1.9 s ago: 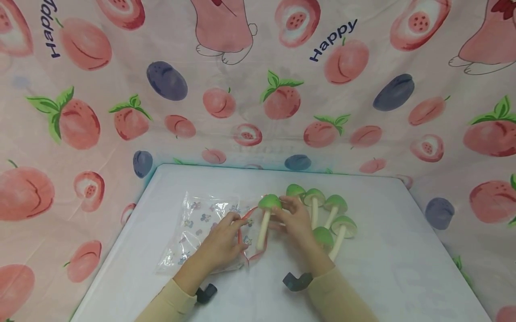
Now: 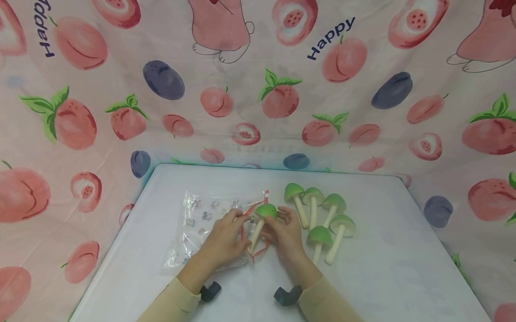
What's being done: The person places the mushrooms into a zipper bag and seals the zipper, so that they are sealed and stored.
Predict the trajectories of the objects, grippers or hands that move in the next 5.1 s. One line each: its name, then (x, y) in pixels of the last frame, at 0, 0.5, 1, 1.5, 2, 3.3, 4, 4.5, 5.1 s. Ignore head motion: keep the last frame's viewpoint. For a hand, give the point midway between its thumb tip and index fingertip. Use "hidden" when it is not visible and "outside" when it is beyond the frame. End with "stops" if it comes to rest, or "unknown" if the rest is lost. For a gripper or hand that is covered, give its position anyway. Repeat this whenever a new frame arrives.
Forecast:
green-capped toy mushroom: (260, 224) (258, 225) (257, 224) (256, 224) (254, 223) (249, 225) (244, 227) hidden hidden
right hand: (274, 212) (269, 215) (270, 214) (269, 218) (272, 220) (265, 220) (255, 226) (254, 226) (259, 224)

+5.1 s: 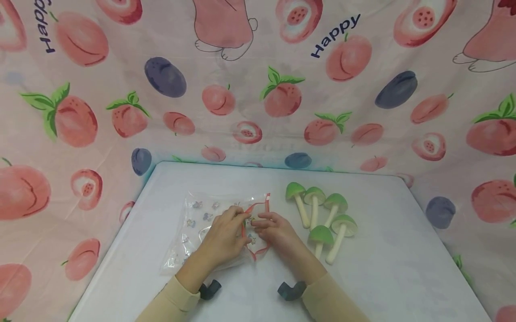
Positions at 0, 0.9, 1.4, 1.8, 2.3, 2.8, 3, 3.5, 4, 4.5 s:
right hand: (260, 223) (268, 221) (277, 222) (289, 220) (307, 218) (322, 219) (326, 222) (329, 225) (329, 229) (324, 231)

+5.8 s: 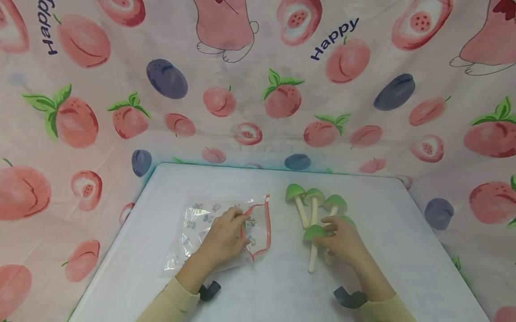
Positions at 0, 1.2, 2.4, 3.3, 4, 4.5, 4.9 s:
green-capped toy mushroom: (314, 246) (301, 241) (280, 230) (267, 226) (259, 228) stops
right hand: (318, 230) (309, 226) (290, 217) (278, 215) (269, 219) (264, 222) (265, 222)

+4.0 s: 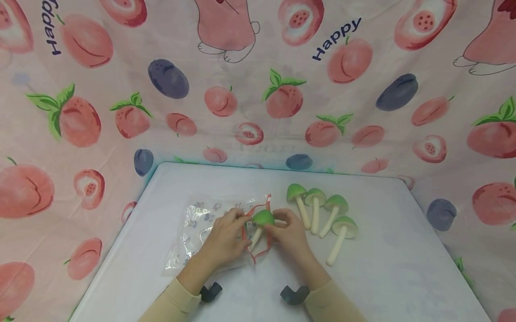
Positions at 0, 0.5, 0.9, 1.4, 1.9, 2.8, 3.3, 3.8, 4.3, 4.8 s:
green-capped toy mushroom: (260, 228) (257, 227) (257, 227) (257, 227) (256, 227) (253, 226) (252, 227) (252, 228) (248, 229) (247, 229)
right hand: (270, 219) (265, 222) (266, 222) (269, 222) (268, 223) (269, 225) (267, 225) (266, 224) (262, 226) (262, 226)

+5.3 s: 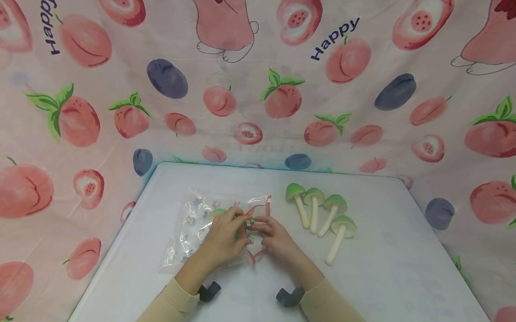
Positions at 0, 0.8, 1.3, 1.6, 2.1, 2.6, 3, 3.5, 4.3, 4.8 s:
right hand: (259, 230) (262, 226) (266, 225) (268, 224) (271, 221) (278, 221) (285, 219) (293, 217) (309, 216) (319, 214)

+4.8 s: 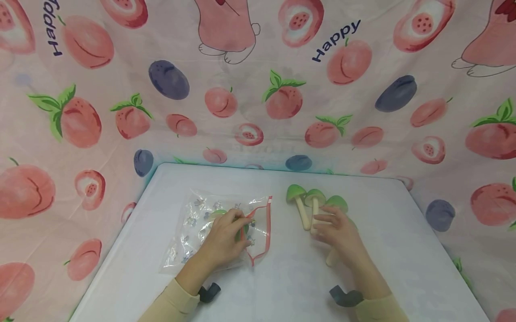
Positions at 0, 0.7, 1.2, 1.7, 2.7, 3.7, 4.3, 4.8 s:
green-capped toy mushroom: (333, 255) (333, 255) (333, 255) (333, 255) (333, 255) (343, 233) stops
right hand: (320, 215) (333, 214) (343, 212) (353, 214) (356, 215) (351, 219) stops

